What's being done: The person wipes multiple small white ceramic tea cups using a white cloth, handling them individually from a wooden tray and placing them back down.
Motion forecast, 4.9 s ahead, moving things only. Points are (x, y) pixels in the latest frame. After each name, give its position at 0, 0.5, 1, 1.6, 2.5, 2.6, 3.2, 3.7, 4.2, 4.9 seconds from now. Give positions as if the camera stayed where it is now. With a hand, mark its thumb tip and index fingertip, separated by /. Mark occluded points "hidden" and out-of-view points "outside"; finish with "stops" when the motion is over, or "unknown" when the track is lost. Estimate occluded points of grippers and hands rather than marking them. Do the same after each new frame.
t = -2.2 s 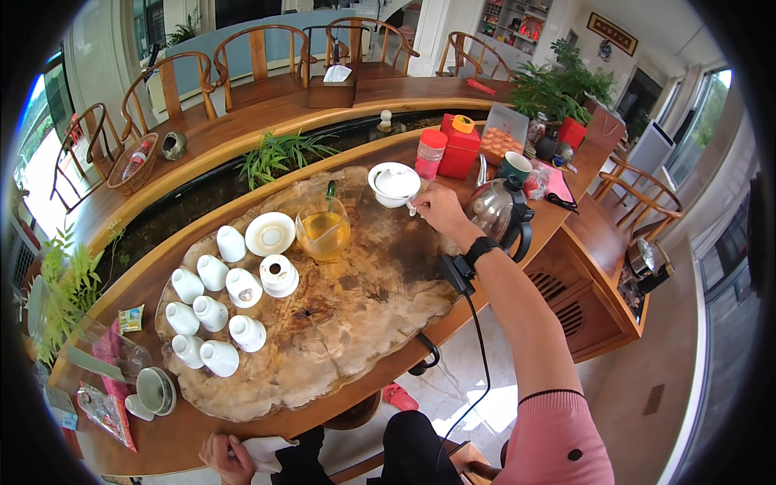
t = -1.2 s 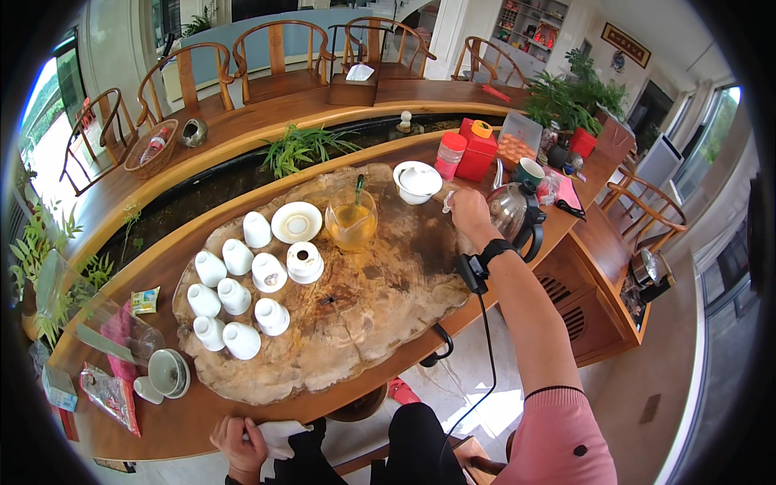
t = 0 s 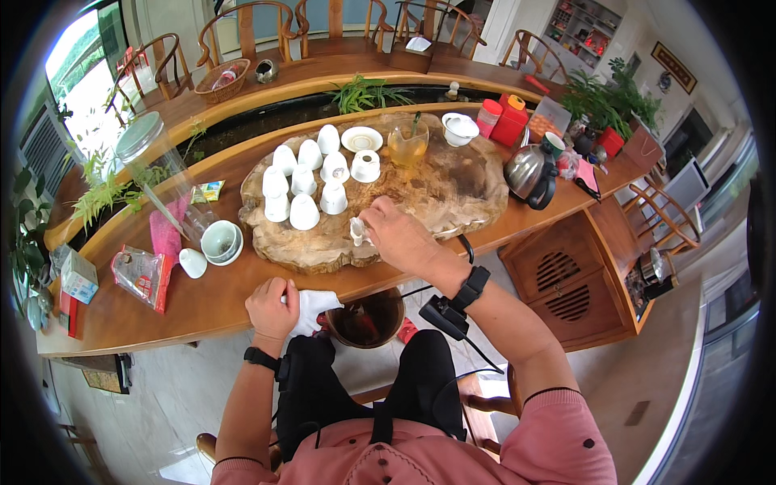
crumpled paper tissue: (359, 230) (364, 233) (364, 233) (364, 233) (364, 233) (364, 233) (436, 159) (431, 133) (429, 138) (426, 146)
white lidded gaiwan bowl: (460, 129) (460, 129) (456, 131) (414, 109) stops
left hand: (290, 283)/(284, 293) (289, 286)/(284, 296) (285, 302)/(280, 310) (286, 295)/(281, 313) (285, 299)/(282, 308) (284, 296)/(281, 306) (282, 299)/(278, 308) (278, 301)/(273, 315) (285, 292)/(278, 313) (279, 297)/(276, 311)
right hand: (370, 232)/(367, 215) (468, 168)/(480, 139) (445, 141)/(469, 113) (413, 128)/(418, 94) (405, 195)/(400, 185) (376, 228)/(370, 218) (442, 166)/(436, 165) (436, 137)/(433, 135) (436, 125)/(434, 123) (428, 151)/(425, 151)

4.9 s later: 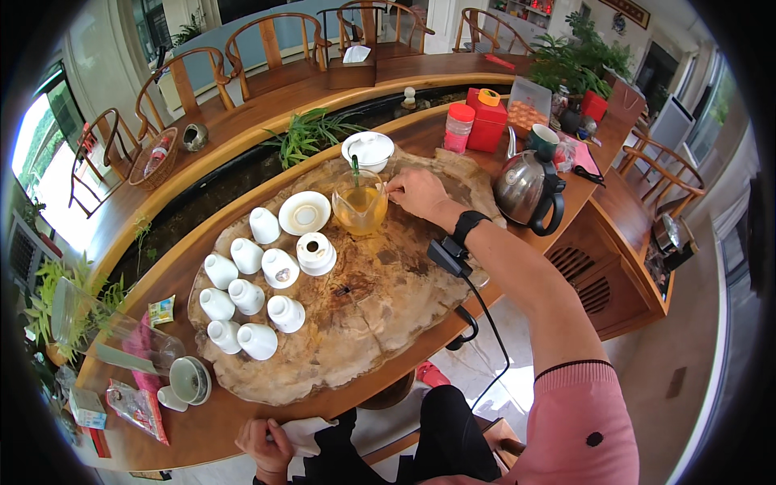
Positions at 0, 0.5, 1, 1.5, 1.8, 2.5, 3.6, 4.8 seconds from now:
crumpled paper tissue: (388, 190) (381, 183) (393, 205) (464, 161) (460, 172) (454, 232) (440, 153) (426, 154)
right hand: (393, 194)/(389, 194) (389, 188)/(384, 187) (401, 207)/(397, 205) (473, 159)/(473, 159) (466, 168)/(468, 168) (473, 215)/(469, 210) (452, 151)/(453, 154) (434, 155)/(434, 153)

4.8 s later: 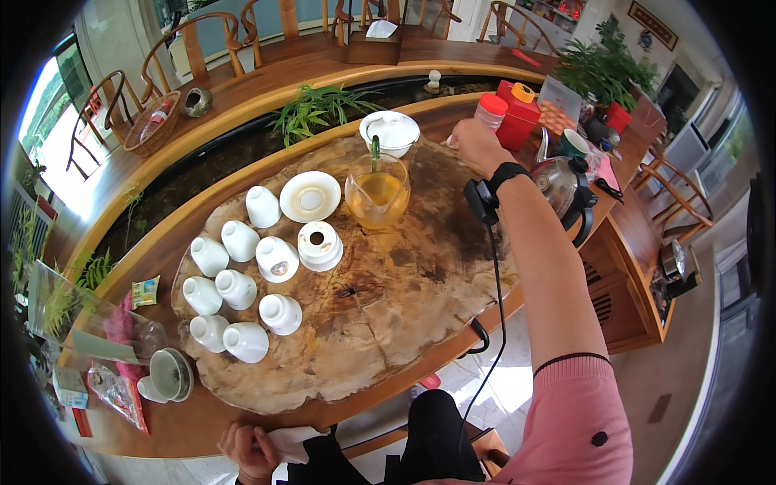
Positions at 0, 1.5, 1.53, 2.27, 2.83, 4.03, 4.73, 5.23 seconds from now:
crumpled paper tissue: (451, 142) (517, 217) (516, 222) (448, 298) (445, 189) (475, 234) (477, 142) (497, 168)
right hand: (459, 145)/(459, 142) (531, 223)/(531, 222) (531, 226)/(530, 226) (466, 296)/(466, 294) (460, 186)/(462, 186) (490, 232)/(491, 230) (492, 142)/(496, 143) (514, 175)/(515, 175)

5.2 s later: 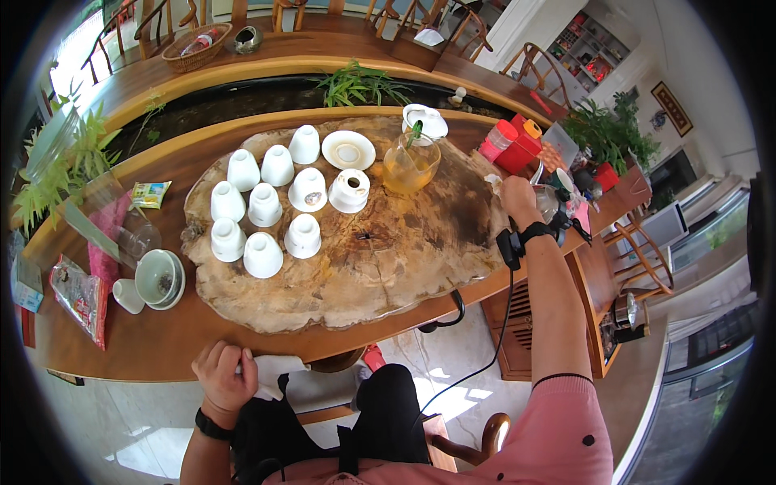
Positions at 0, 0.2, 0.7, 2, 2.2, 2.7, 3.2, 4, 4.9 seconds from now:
crumpled paper tissue: (493, 182) (489, 202) (445, 216) (392, 209) (371, 234) (366, 297) (348, 353) (313, 331) (313, 331)
white cloth: (275, 373) (277, 372) (275, 373) (276, 370) (278, 369) (277, 368) (277, 368) (267, 371) (317, 423)
left hand: (244, 351)/(239, 362) (246, 348)/(239, 360) (241, 352)/(236, 363) (246, 343)/(240, 356) (248, 339)/(241, 350) (251, 334)/(242, 346) (250, 332)/(243, 346) (243, 333)/(238, 346) (308, 401)/(305, 396)
right hand: (506, 191)/(506, 192) (501, 212)/(502, 212) (459, 219)/(460, 221) (405, 223)/(406, 226) (380, 256)/(382, 259) (361, 348)/(359, 346) (351, 376)/(352, 373) (315, 405)/(321, 372) (327, 424)/(319, 392)

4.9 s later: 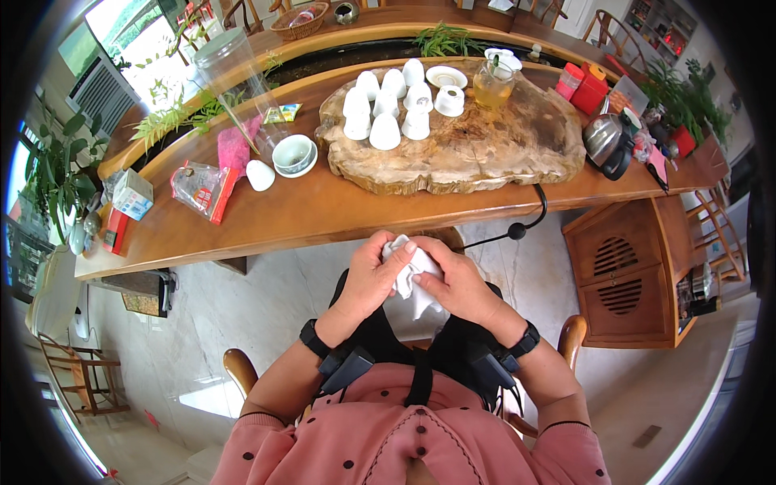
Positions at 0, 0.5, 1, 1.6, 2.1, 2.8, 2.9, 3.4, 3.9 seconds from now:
white cloth: (411, 272) (465, 282) (490, 246) (460, 275) (474, 270) (472, 273) (470, 275) (507, 244) (460, 285)
small white tea cup: (384, 131) (383, 126) (398, 157) (446, 277) (475, 287) (469, 299) (473, 302) (427, 270) (453, 296)
left hand: (409, 240)/(404, 248) (392, 139)/(381, 114) (394, 152)/(390, 147) (444, 255)/(457, 274) (477, 279)/(462, 259) (468, 273)/(453, 266) (475, 297)/(455, 269) (391, 237)/(425, 266) (449, 274)/(447, 278)
right hand: (419, 275)/(419, 238) (473, 281)/(466, 268) (498, 246)/(489, 232) (467, 280)/(476, 256) (468, 286)/(467, 260) (466, 283)/(461, 264) (458, 291)/(445, 282) (491, 263)/(507, 223) (461, 303)/(463, 258)

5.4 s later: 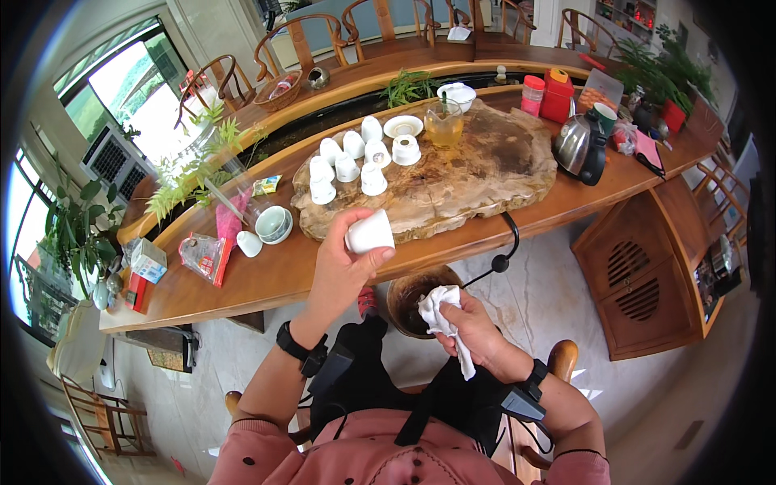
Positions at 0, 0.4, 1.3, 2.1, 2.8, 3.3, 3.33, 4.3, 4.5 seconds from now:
white cloth: (443, 315) (408, 356) (421, 336) (465, 272) (461, 306) (456, 333) (456, 334) (468, 334) (462, 342)
small white tea cup: (370, 233) (445, 186) (500, 152) stops
small white tea cup: (373, 179) (373, 179) (373, 179) (399, 242) (449, 306) (449, 319) (448, 320) (461, 373) (445, 378)
left hand: (395, 251)/(374, 216) (447, 203)/(442, 175) (468, 172)/(462, 157) (385, 226)/(395, 221) (455, 312)/(438, 285) (447, 315)/(439, 294) (446, 318)/(437, 295) (460, 420)/(443, 345) (440, 431)/(435, 343)
right hand: (437, 304)/(430, 303) (402, 351)/(404, 346) (417, 330)/(421, 321) (466, 274)/(470, 260) (438, 307)/(447, 298) (431, 317)/(437, 309) (431, 319)/(436, 311) (429, 379)/(456, 339) (429, 380)/(452, 343)

